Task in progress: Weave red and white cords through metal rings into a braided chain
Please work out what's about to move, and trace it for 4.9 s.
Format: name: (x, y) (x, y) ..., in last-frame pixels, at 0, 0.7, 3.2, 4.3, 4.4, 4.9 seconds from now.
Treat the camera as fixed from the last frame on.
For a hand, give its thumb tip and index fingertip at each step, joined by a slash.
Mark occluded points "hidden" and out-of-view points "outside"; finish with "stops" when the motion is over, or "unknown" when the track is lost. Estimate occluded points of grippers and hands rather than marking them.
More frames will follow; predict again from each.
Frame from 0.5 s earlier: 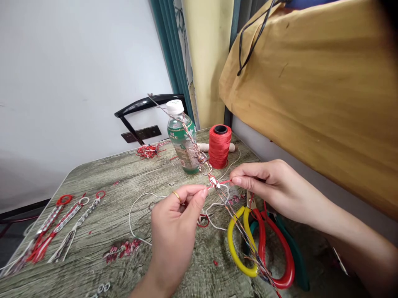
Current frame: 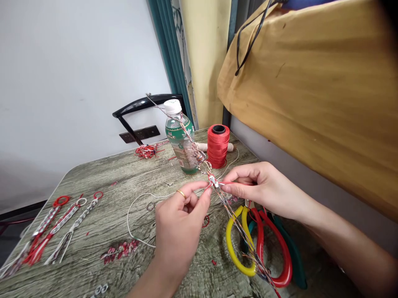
red cord: (219, 184) (224, 180) hidden (228, 204) (229, 205) (228, 201)
left hand: (209, 192)/(207, 185) (209, 197)/(211, 194) unknown
right hand: (223, 188)/(224, 195) (234, 184)/(237, 194) unknown

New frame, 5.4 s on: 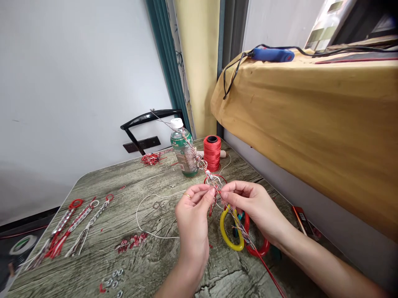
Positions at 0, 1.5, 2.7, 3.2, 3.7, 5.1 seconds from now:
right hand: (220, 194)/(220, 199) (227, 196)/(227, 194) (225, 196)/(221, 197) (226, 190)/(222, 191) (220, 190)/(218, 195) (225, 193)/(223, 194)

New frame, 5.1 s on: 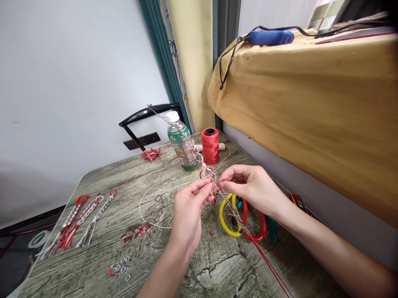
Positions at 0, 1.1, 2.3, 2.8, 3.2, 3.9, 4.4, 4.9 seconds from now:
red cord: (215, 186) (215, 186) (218, 202) (218, 183) (224, 213) (220, 195) (219, 199) (227, 204)
small silver metal ring: hidden hidden hidden hidden hidden hidden (128, 252) (213, 217)
left hand: (215, 184)/(212, 179) (214, 182)/(219, 181) (193, 211)/(202, 204) (222, 226)/(214, 212) (208, 221)/(205, 221) (120, 255)/(124, 253) (131, 250)/(130, 252) (212, 224)/(212, 212)
right hand: (222, 184)/(221, 184) (219, 182)/(216, 184) (218, 261)/(219, 268) (215, 219)/(212, 227) (248, 193)/(246, 206) (238, 218)/(240, 228) (234, 213)/(237, 220) (241, 216)/(242, 227)

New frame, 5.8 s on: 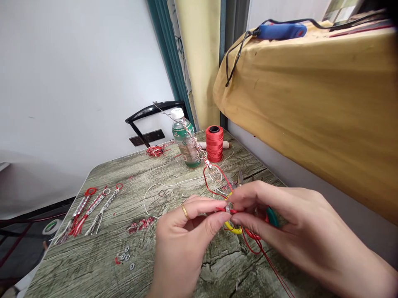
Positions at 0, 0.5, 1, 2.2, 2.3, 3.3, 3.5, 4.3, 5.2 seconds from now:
red cord: (230, 192) (228, 192) (233, 202) (222, 193) (221, 193) (226, 191) (227, 191) (228, 189) (236, 199)
small silver metal ring: (229, 208) (231, 202) (237, 213) (236, 197) (236, 198) (232, 200) (232, 202) (226, 202) (227, 205)
left hand: (227, 215)/(230, 208) (223, 204)/(231, 206) (227, 233)/(224, 216) (214, 216)/(218, 209) (217, 215)/(215, 203) (221, 210)/(226, 216) (224, 210)/(229, 214) (229, 207)/(226, 200) (233, 208)/(229, 205)
right hand: (237, 219)/(233, 210) (241, 209)/(235, 204) (246, 219)/(237, 219) (243, 204)/(223, 192) (243, 204)/(224, 187) (241, 204)/(234, 203) (242, 207)/(235, 206) (242, 208)/(232, 206) (276, 181)/(279, 184)

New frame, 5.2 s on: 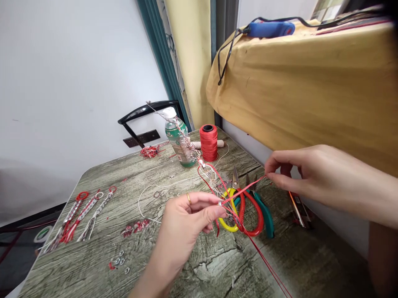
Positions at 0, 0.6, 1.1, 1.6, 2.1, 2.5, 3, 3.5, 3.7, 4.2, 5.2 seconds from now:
red cord: (229, 197) (226, 198) (226, 205) (221, 198) (223, 199) (220, 194) (219, 190) (220, 192) (216, 188) (209, 180) (211, 180)
small silver metal ring: (220, 204) (219, 205) (229, 203) (229, 203) (230, 203) (229, 204) (227, 203) (224, 194) (220, 190) (211, 178) (212, 178)
left hand: (225, 206)/(222, 204) (224, 210)/(221, 203) (206, 250)/(203, 252) (221, 208)/(219, 207) (218, 196)/(221, 198) (220, 189)/(220, 200) (215, 191)/(218, 205) (210, 199)/(208, 206) (193, 191)/(191, 196) (182, 179)/(182, 183) (215, 202)/(218, 195)
right hand: (268, 178)/(271, 181) (236, 202)/(231, 210) (257, 167)/(253, 170) (234, 196)/(224, 196) (238, 205)/(232, 209) (236, 206)/(235, 214) (233, 202)/(233, 210) (237, 188)/(236, 195) (232, 175)/(231, 182) (229, 156)/(229, 161) (224, 187)/(224, 195)

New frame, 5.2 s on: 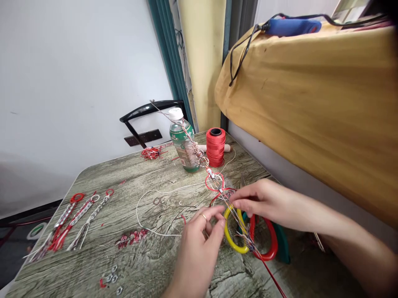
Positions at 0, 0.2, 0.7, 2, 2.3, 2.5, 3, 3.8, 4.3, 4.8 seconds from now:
white cord: (223, 196) (223, 196) (223, 196) (253, 205) (244, 208) (236, 200) (232, 199) (227, 200) stops
left hand: (223, 219)/(226, 210) (212, 199)/(202, 186) (216, 199)/(215, 199) (237, 239)/(237, 243) (231, 217)/(238, 217) (227, 210)/(226, 204) (231, 202)/(225, 197) (228, 205)/(220, 204) (227, 205)/(222, 203) (227, 205)/(219, 200)
right hand: (236, 202)/(233, 211) (227, 191)/(219, 179) (229, 201)/(224, 204) (301, 241)/(298, 245) (267, 218)/(260, 217) (242, 206)/(239, 209) (237, 208)/(237, 205) (237, 211)/(235, 222) (235, 208)/(236, 223) (234, 210)/(230, 218)

